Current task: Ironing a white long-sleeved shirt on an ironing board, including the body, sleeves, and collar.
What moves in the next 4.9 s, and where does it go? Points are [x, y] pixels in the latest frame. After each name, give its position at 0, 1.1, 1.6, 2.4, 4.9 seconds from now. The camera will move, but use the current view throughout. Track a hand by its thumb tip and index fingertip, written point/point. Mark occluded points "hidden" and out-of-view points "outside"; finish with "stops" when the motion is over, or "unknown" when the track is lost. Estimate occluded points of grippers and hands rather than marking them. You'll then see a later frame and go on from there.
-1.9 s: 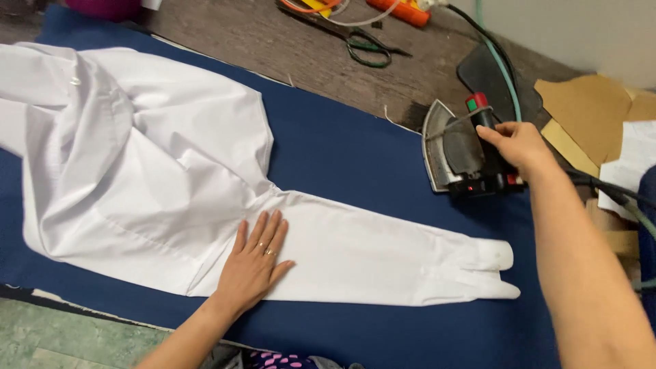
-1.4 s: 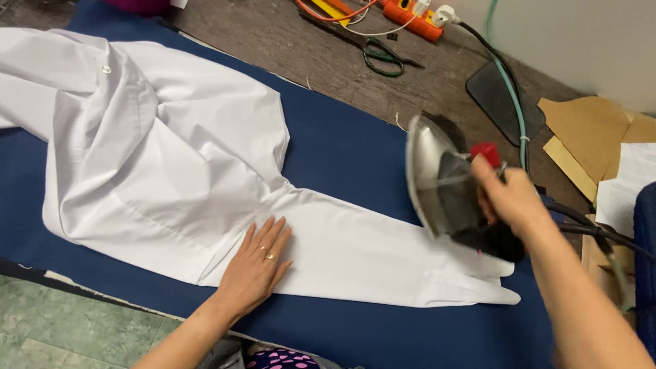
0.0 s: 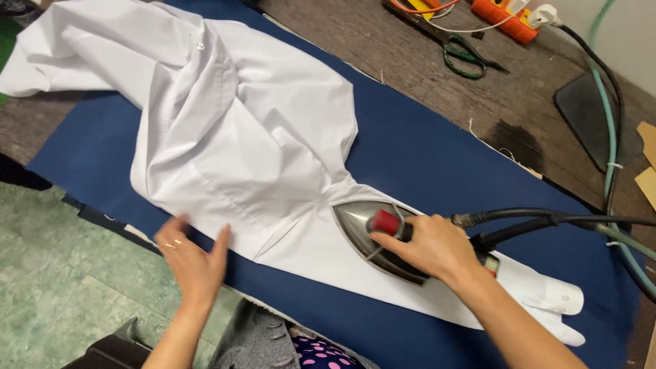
white long-sleeved shirt: [261, 154] [256, 158] [258, 150] [255, 151] [183, 172]
steam iron with black handle: [395, 241] [330, 249] [445, 279] [332, 263] [555, 184]
left hand: [227, 228]/[184, 214] [169, 185]/[160, 191] [166, 180]/[156, 176] [164, 186]/[155, 187] unknown
right hand: [373, 236]/[408, 250] [303, 264]/[340, 250] [425, 284]/[477, 295] [303, 278]/[346, 263] [610, 322]/[603, 304]

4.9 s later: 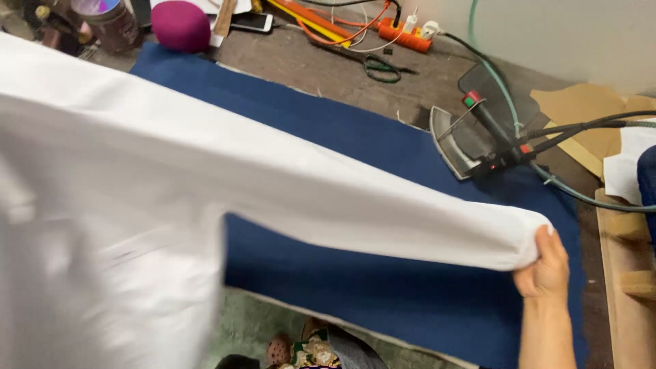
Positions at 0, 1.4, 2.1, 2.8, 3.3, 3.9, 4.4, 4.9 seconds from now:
white long-sleeved shirt: [164, 195] [262, 192] [257, 195] [261, 198] [257, 205] [256, 208] [256, 209] [257, 200]
right hand: [536, 226]/[530, 217] [548, 254]/[549, 255] [528, 260]/[525, 269] [509, 261]/[513, 247] [455, 229]/[454, 219] [445, 248]/[450, 238] [445, 249]/[451, 238] [416, 239]/[417, 228]

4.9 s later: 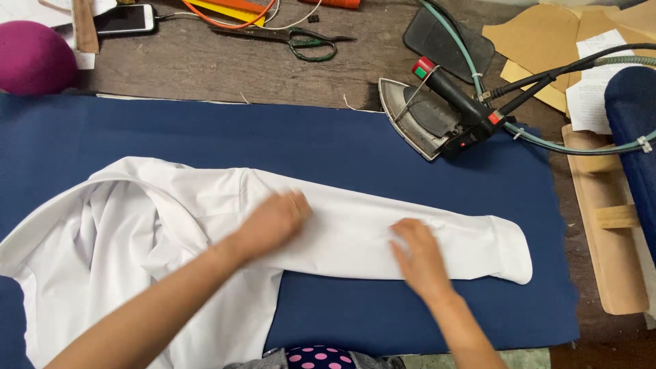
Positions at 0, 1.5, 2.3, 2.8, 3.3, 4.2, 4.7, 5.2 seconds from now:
left hand: [285, 214]/[287, 202] [285, 231]/[284, 196] [398, 254]/[403, 219] [339, 240]/[329, 195] [333, 243]/[323, 195] [426, 262]/[434, 230] [286, 222]/[278, 184] [212, 196]/[186, 193]
right hand: [398, 241]/[397, 228] [447, 236]/[446, 223] [464, 223]/[461, 214] [431, 241]/[447, 218] [441, 240]/[452, 224] [440, 234]/[441, 216] [459, 128]/[481, 101] [406, 86]/[435, 100]

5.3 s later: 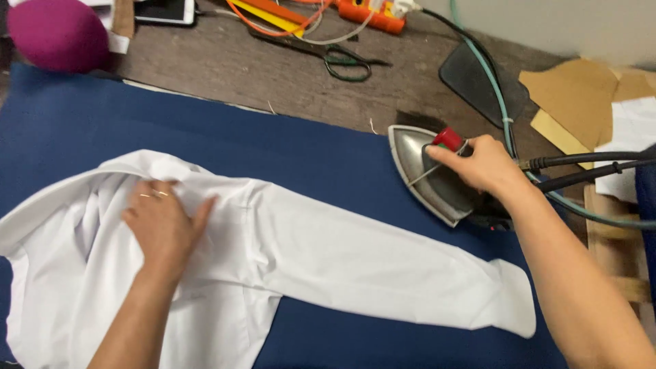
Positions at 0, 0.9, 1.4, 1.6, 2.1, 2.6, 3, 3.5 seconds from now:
white long-sleeved shirt: [210, 261] [207, 265] [209, 264] [214, 260] [207, 283] [198, 319] outside outside
steam iron with black handle: [449, 177] [348, 255] [319, 251] [309, 246] [452, 294] [419, 196] [413, 203] [413, 203]
left hand: [211, 200]/[171, 189] [127, 190]/[121, 183] [128, 180]/[120, 181] [125, 174]/[120, 175] [117, 188]/[120, 178] [74, 254]/[85, 240] outside/[15, 292] unknown
right hand: [428, 152]/[463, 174] [313, 245]/[351, 257] [278, 241]/[321, 251] [270, 241]/[310, 249] [426, 260]/[453, 279] [397, 155]/[432, 173] [334, 171]/[336, 151] outside

